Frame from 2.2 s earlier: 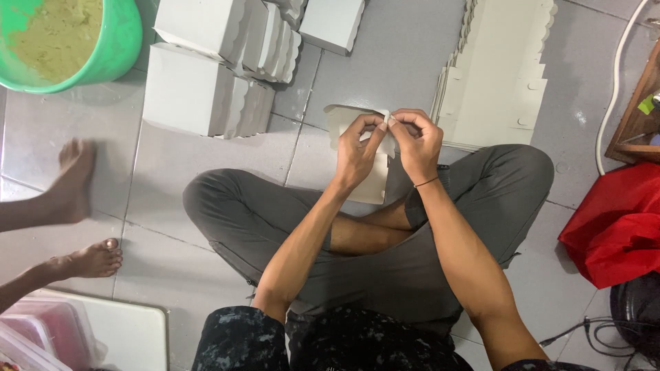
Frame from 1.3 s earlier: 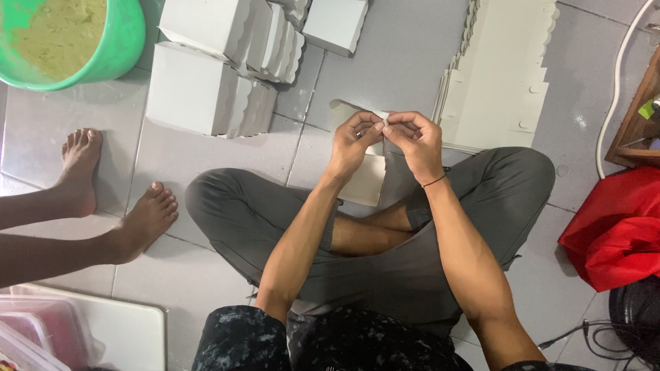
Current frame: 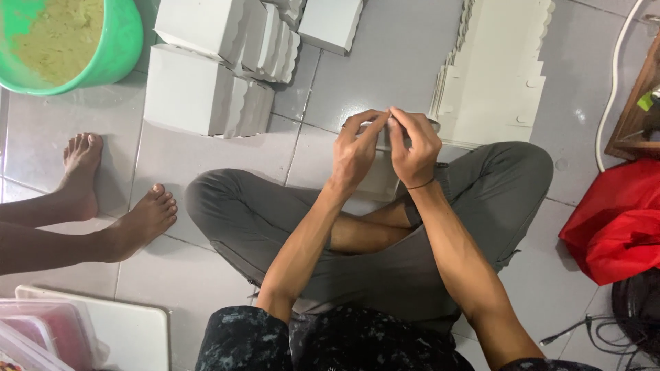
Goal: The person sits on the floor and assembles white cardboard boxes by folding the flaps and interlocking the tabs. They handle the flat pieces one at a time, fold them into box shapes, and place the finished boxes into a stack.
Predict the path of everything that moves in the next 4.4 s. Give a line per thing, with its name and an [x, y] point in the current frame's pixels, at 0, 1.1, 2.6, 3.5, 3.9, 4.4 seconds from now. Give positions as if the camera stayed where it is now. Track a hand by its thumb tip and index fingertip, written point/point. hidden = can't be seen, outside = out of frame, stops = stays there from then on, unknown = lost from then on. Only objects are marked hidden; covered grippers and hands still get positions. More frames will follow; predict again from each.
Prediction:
left hand: [378, 123]/[389, 115] [375, 121]/[367, 100] [376, 123]/[368, 101] [380, 125]/[378, 116] [381, 126]/[380, 116] [384, 133]/[382, 112]

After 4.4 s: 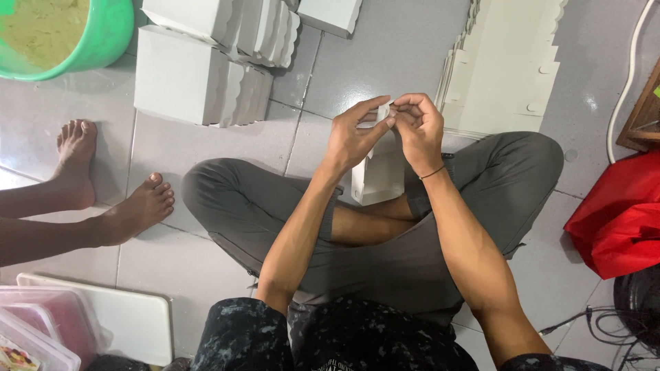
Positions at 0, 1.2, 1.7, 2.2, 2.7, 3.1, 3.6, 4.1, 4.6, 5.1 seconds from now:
white cardboard box with scalloped edges: [381, 158] [389, 115] [399, 137] [401, 149] [404, 165] [382, 111] [387, 121] [388, 130] stops
left hand: [388, 121]/[386, 98] [352, 105]/[368, 93] [362, 111]/[351, 103] [397, 150]/[378, 112] [380, 186]/[412, 136] [399, 138]/[366, 79] [377, 112]/[366, 70] [378, 133]/[372, 76] [384, 132]/[384, 78] [384, 128]/[381, 78]
right hand: [391, 110]/[396, 103] [421, 104]/[415, 93] [441, 139]/[406, 100] [425, 136]/[418, 117] [426, 119]/[423, 112] [415, 105]/[422, 90] [387, 128]/[396, 88] [393, 149]/[405, 98] [390, 144]/[398, 83] [384, 139]/[396, 80]

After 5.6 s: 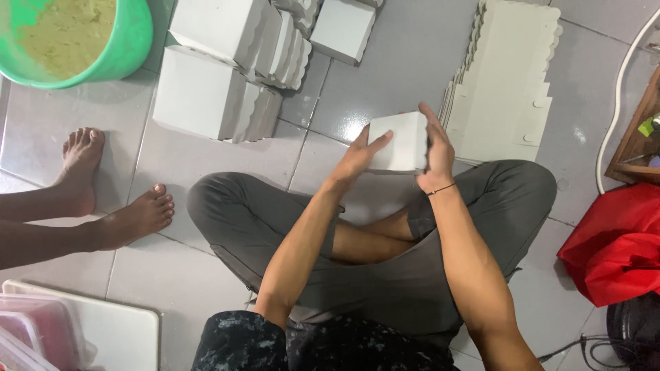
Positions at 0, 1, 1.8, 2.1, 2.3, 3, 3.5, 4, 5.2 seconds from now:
white cardboard box with scalloped edges: [398, 143] [341, 26] [339, 18] stops
flat white cardboard box blank: [505, 82] [505, 82] [507, 89] [509, 89] [509, 91] [381, 103] [377, 94] [390, 101] [391, 87]
left hand: [401, 126]/[378, 112] [350, 45]/[343, 60] [468, 122]/[460, 83] [468, 116]/[470, 93] [476, 104]/[468, 88] [342, 105]/[337, 103] [340, 98]/[339, 98] [358, 170]/[348, 159] [366, 147]/[361, 122]
right hand: [429, 125]/[424, 105] [404, 126]/[411, 111] [377, 159]/[379, 156] [371, 160]/[374, 158] [366, 162]/[370, 158] [417, 134]/[444, 108] [395, 146]/[421, 137] [406, 161]/[425, 134] [401, 135]/[415, 115]

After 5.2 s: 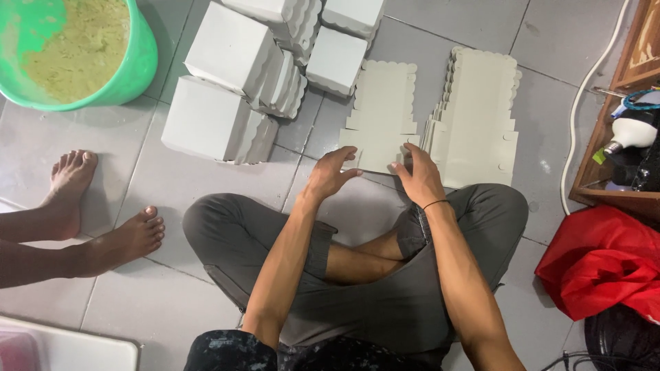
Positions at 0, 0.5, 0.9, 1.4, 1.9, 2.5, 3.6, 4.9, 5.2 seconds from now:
left hand: [360, 173]/[355, 150] [343, 161]/[330, 145] [360, 158]/[353, 146] [365, 159]/[356, 147] [368, 160]/[359, 150] [366, 160]/[358, 148] [371, 166]/[365, 160] [363, 166]/[355, 152] [365, 174]/[366, 168]
right hand: [393, 162]/[405, 145] [372, 173]/[369, 166] [371, 168]/[371, 157] [371, 167]/[370, 156] [371, 169]/[372, 157] [372, 170]/[369, 158] [377, 171]/[372, 164] [384, 180]/[395, 153] [378, 172]/[387, 156]

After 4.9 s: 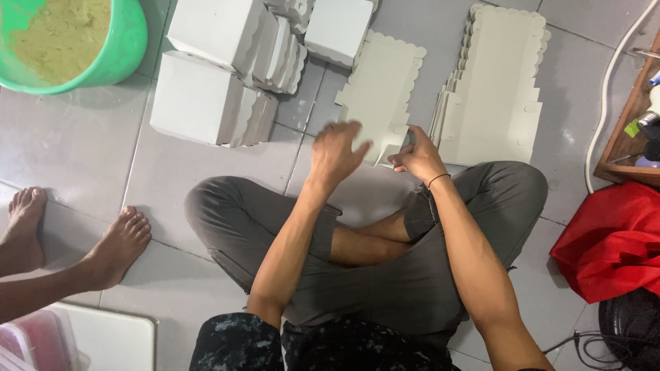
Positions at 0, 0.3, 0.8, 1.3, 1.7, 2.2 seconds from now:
flat white cardboard box blank: [378, 98] [378, 95] [381, 87] stops
left hand: [368, 145]/[360, 129] [371, 154]/[373, 147] [372, 152]/[377, 146] [373, 154]/[377, 144] [377, 153]/[378, 143] [370, 148]/[377, 139]
right hand: [391, 160]/[404, 129] [384, 151]/[396, 133] [378, 152]/[386, 134] stops

